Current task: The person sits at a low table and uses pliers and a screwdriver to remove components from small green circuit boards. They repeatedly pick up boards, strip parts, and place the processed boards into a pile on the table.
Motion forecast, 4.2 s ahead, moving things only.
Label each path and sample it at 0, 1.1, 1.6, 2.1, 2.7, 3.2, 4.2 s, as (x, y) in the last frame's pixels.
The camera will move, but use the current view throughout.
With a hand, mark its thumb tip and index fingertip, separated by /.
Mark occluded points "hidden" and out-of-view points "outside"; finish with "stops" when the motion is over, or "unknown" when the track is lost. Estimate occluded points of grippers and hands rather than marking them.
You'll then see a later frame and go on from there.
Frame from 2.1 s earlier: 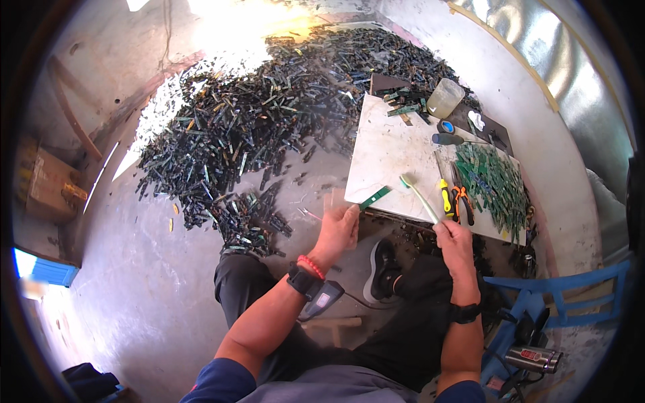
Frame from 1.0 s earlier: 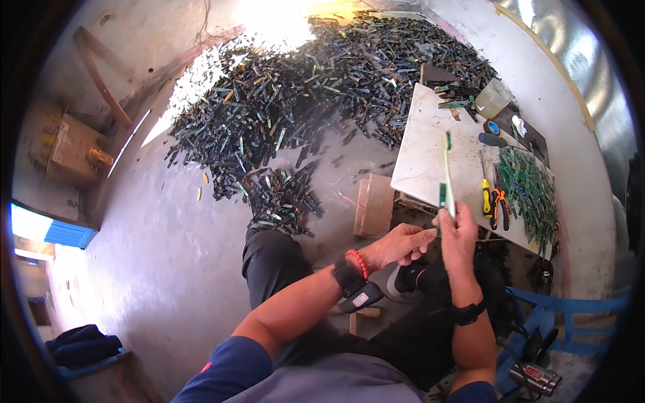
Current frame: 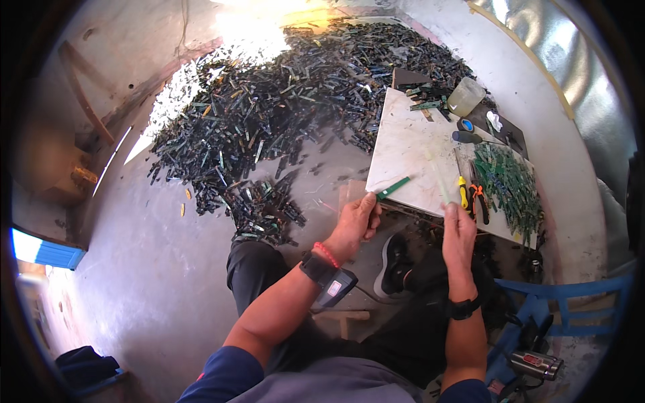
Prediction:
pale green toothbrush: (444, 188) (414, 201) (425, 197) (414, 208) (408, 205) (439, 186) (487, 100)
left hand: (371, 193)/(377, 213) (365, 191)/(371, 209) (375, 196)/(375, 211) (379, 201)/(378, 216) (378, 200)/(377, 217) (377, 198)/(377, 213) (381, 203)/(381, 221)
right hand: (451, 205)/(445, 206) (428, 219)/(423, 235) (444, 216)/(436, 227) (435, 227)/(432, 237) (431, 221)/(431, 233) (452, 210)/(442, 214) (442, 159)/(438, 172)

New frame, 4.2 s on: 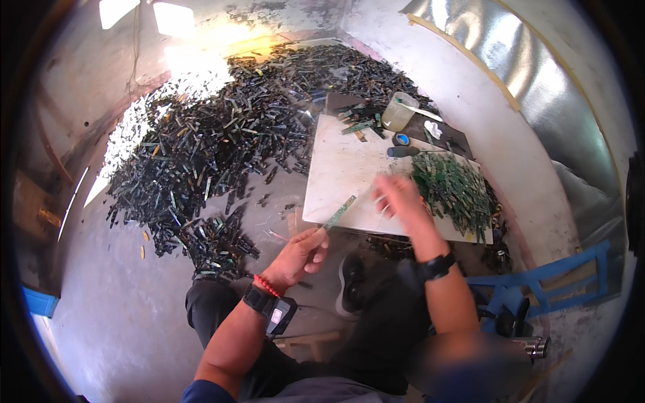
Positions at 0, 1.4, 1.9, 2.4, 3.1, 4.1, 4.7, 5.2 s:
green circuit board with black casing: hidden hidden (249, 248) (249, 248) (251, 249) (266, 241) (317, 257) (313, 327)
left hand: (321, 229)/(324, 246) (346, 307)/(334, 310) (332, 310)/(329, 313) (328, 320)/(326, 322) (326, 319)/(324, 323) (320, 297)/(314, 310) (347, 334)/(356, 349) (299, 312)/(319, 326)
right hand: (378, 177)/(377, 189) (287, 232)/(288, 235) (283, 273)/(278, 264) (278, 270)/(272, 262) (269, 270)/(265, 260) (288, 247)/(282, 245) (340, 265)/(339, 255) (330, 330)/(321, 321)

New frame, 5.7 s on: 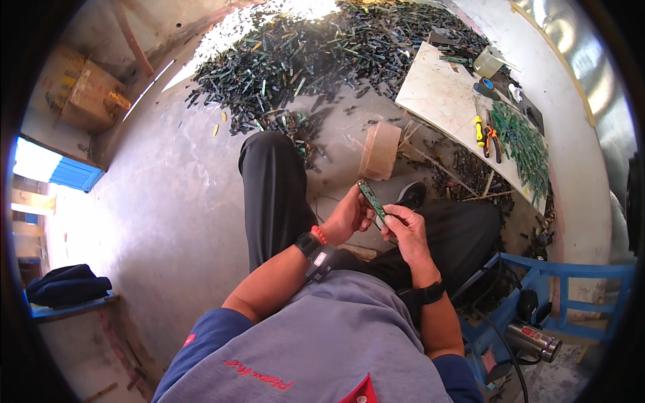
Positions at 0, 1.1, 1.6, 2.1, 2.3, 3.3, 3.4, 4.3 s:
green circuit board with black casing: (373, 201) (374, 206) (375, 207) (373, 204) (376, 199) (381, 206) (379, 206) (387, 204)
left hand: (359, 183)/(373, 203) (362, 181)/(374, 201) (364, 183)/(377, 203) (363, 179)/(380, 205) (364, 179)/(381, 205) (379, 200)/(380, 212) (379, 200)/(380, 211) (381, 210)/(379, 225)
right hand: (388, 217)/(382, 210) (387, 223)/(387, 210) (381, 227)/(382, 218) (380, 220)/(379, 220) (382, 214)/(377, 217) (374, 213)/(381, 214) (375, 213)/(378, 214) (403, 194)/(402, 189)

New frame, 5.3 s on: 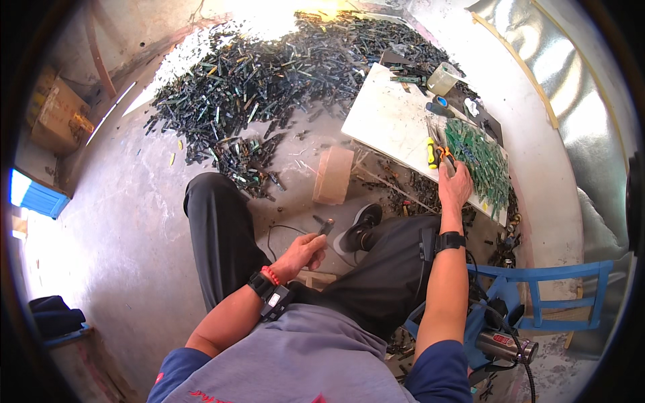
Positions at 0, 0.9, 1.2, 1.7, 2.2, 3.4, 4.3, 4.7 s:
orange-handled needle-nose pliers: (444, 154) (443, 174) (394, 199) (385, 210) (362, 239) (340, 236) (336, 238) (341, 235)
left hand: (323, 237)/(325, 250) (326, 233)/(326, 249) (327, 233)/(327, 247) (326, 234)/(327, 248) (321, 228)/(322, 241) (326, 226)/(319, 240) (328, 229)/(315, 237) (327, 228)/(314, 237)
right hand: (442, 165)/(455, 163) (460, 193)/(440, 178) (402, 221)/(387, 191) (387, 234)/(377, 200) (361, 254)/(355, 244) (344, 253)/(354, 240) (338, 252)/(346, 246) (343, 249)/(353, 238)

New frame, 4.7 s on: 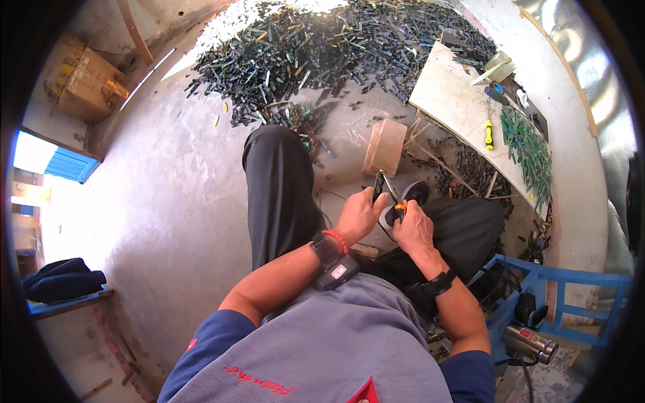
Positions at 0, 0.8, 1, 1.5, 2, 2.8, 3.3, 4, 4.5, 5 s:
green circuit board with black casing: (378, 187) (379, 194) (374, 191) (373, 190) (374, 190) (375, 189) (376, 202) (379, 194) (384, 195) (384, 194)
orange-handled needle-nose pliers: (399, 205) (417, 201) (409, 204) (395, 208) (392, 208) (390, 207) (417, 196) (500, 164) (502, 152) (503, 148)
left hand: (386, 195)/(371, 204) (382, 202)/(378, 215) (380, 198)/(375, 210) (381, 196)/(370, 209) (382, 199)/(368, 205) (381, 200)/(367, 204) (381, 210)/(368, 220) (379, 200)/(378, 212) (384, 203)/(380, 216) (389, 205)/(378, 215)
right hand: (397, 220)/(407, 209) (412, 217)/(406, 215) (408, 219)/(410, 209) (395, 225)/(402, 212) (391, 225)/(400, 217) (388, 223)/(396, 215) (415, 210)/(418, 203) (492, 167)/(497, 168) (496, 155)/(509, 152) (421, 183)/(421, 186)

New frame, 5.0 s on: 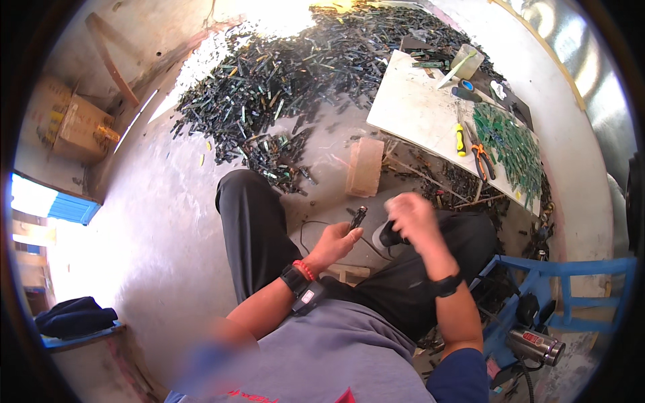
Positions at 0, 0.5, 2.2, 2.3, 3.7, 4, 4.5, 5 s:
green circuit board with black casing: (357, 220) (368, 218) (401, 149) (401, 149) (400, 145) (400, 142) (405, 145) (406, 147)
yellow-handled screwdriver: (459, 129) (459, 129) (459, 129) (459, 129) (442, 133) (424, 135) (432, 132) (436, 129)
left hand: (362, 230)/(354, 240) (374, 233)/(370, 242) (380, 142)/(383, 167) (381, 142)/(384, 167) (386, 145)/(385, 168) (387, 143)/(386, 168) stops
right hand: (390, 204)/(393, 206) (369, 216)/(374, 210) (420, 141)/(408, 155) (420, 141)/(409, 156) (433, 140)/(431, 147) (414, 143)/(410, 146) (420, 140)/(414, 140) (421, 142)/(414, 136)

